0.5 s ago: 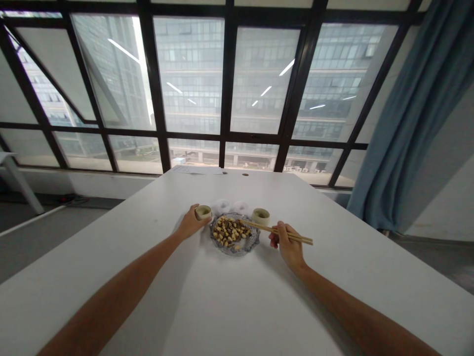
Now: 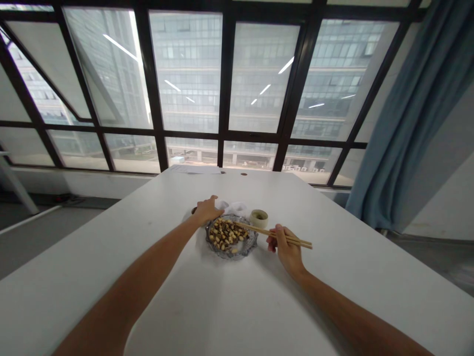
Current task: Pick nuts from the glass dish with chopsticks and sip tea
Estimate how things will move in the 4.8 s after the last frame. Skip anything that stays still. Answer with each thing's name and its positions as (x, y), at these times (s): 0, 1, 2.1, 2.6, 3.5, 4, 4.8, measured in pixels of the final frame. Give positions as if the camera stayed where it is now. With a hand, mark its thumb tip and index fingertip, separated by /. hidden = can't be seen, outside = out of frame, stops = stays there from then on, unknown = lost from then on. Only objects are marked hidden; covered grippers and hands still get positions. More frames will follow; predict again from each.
pair of wooden chopsticks: (274, 234) (253, 208) (261, 232) (267, 230) (271, 236) (266, 219) (255, 227)
green ceramic teacup: (195, 211) (195, 211) (202, 214) stops
left hand: (223, 211)/(217, 198) (224, 212)/(221, 193) (208, 216)/(200, 206) stops
right hand: (277, 224)/(270, 233) (251, 203)/(250, 212) (253, 226)/(257, 238) (264, 222)/(265, 234) (268, 226)/(265, 237) (262, 210)/(261, 222) (244, 223)/(254, 236)

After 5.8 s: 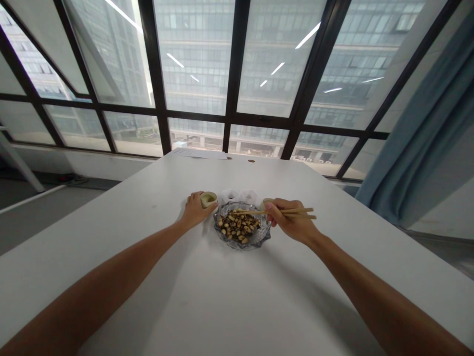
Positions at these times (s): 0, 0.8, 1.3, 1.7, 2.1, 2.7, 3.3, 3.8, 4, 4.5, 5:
pair of wooden chopsticks: (276, 213) (281, 207) (284, 201) (286, 206) (305, 193) (305, 192) (310, 195) (285, 206) (282, 208) (293, 200) (293, 199)
left hand: (215, 204)/(205, 194) (216, 207)/(208, 193) (213, 206)/(208, 189) (216, 204)/(205, 194) (237, 196)/(231, 179) (246, 197)/(254, 178) (254, 200)/(248, 187) (219, 198)/(217, 190) (210, 201)/(207, 190) (212, 204)/(204, 190) (212, 204)/(203, 190)
right hand: (264, 203)/(269, 220) (276, 196)/(274, 210) (288, 185)/(280, 200) (279, 194)/(279, 212) (299, 179)/(294, 195) (304, 179)/(297, 196) (300, 179)/(291, 199) (270, 200)/(277, 214) (269, 201)/(275, 216) (287, 187)/(285, 201) (286, 187)/(284, 200)

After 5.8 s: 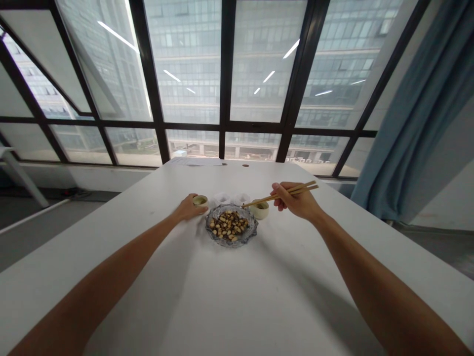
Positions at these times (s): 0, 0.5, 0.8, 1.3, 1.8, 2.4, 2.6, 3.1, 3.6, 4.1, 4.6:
pair of wooden chopsticks: (280, 195) (282, 194) (282, 193) (260, 203) (265, 213) (263, 210) (253, 215) (273, 201) (260, 210) (270, 197) (270, 199)
left hand: (206, 207)/(197, 196) (225, 201)/(223, 186) (224, 201)/(224, 184) (231, 204)/(231, 186) (226, 200)/(222, 189) (203, 202)/(195, 193) (206, 203)/(196, 195) (206, 204)/(198, 196) (207, 204)/(199, 196) (206, 211)/(201, 195) (207, 208)/(200, 194)
right hand: (272, 184)/(272, 198) (273, 182)/(273, 196) (275, 182)/(274, 195) (252, 198)/(253, 206) (255, 200)/(261, 216) (251, 202)/(260, 213) (242, 211)/(252, 219) (261, 190)/(265, 205) (250, 202)/(257, 215) (268, 183)/(268, 197) (263, 188)/(266, 200)

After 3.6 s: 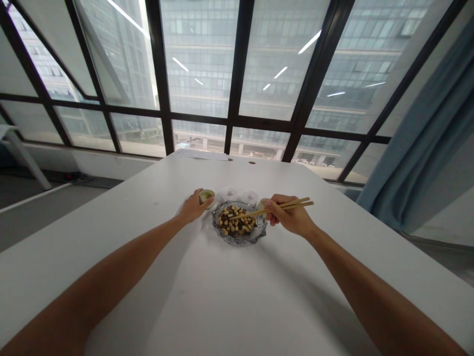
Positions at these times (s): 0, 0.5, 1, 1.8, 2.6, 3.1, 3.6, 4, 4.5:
pair of wooden chopsticks: (271, 210) (283, 197) (283, 199) (290, 197) (289, 201) (287, 208) (282, 233) (281, 240) (289, 227)
left hand: (212, 199)/(204, 190) (211, 206)/(207, 189) (212, 203)/(205, 188) (218, 196)/(210, 183) (231, 199)/(235, 180) (233, 197)/(230, 181) (218, 196)/(213, 182) (213, 199)/(202, 187) (212, 199)/(203, 188)
right hand: (262, 201)/(267, 214) (283, 182)/(279, 196) (278, 187)/(278, 200) (284, 184)/(283, 199) (285, 189)/(282, 204) (278, 196)/(274, 210) (274, 223)/(272, 235) (276, 230)/(271, 242) (296, 214)/(288, 226)

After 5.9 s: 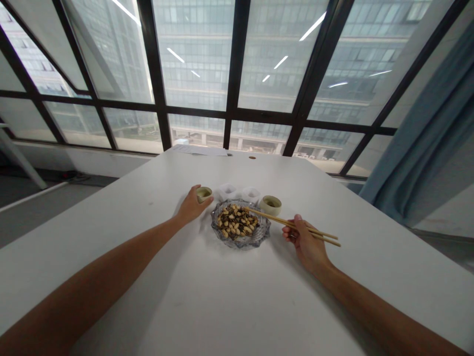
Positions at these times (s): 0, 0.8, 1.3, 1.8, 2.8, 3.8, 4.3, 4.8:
pair of wooden chopsticks: (293, 226) (293, 226) (293, 226) (294, 230) (282, 220) (280, 203) (283, 203) (293, 198)
right hand: (295, 215)/(289, 223) (295, 215)/(289, 223) (294, 215)/(289, 223) (290, 223)/(286, 226) (272, 211)/(270, 223) (279, 191)/(274, 202) (287, 194)/(283, 203) (296, 187)/(290, 197)

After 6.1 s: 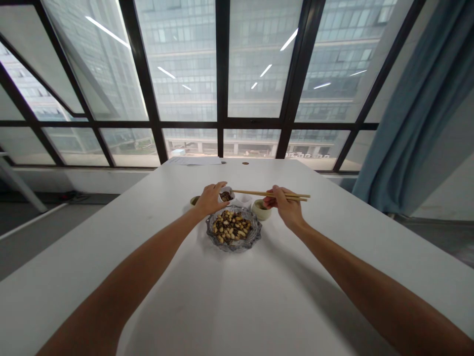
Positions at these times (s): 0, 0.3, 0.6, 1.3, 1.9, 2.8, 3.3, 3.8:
pair of wooden chopsticks: (271, 195) (268, 194) (269, 217) (271, 215) (264, 227) (265, 220) (271, 213) (273, 217)
left hand: (228, 203)/(227, 184) (227, 204)/(225, 185) (225, 201)/(220, 188) (206, 205)/(196, 196) (206, 205)/(197, 196) (206, 206)/(198, 196) (208, 208)/(196, 196) (207, 213)/(201, 196)
right hand: (272, 183)/(267, 193) (272, 182)/(263, 194) (264, 206)/(265, 220) (267, 204)/(267, 218) (254, 224)/(265, 235) (259, 210)/(263, 225) (275, 202)/(276, 211) (277, 207)/(277, 216)

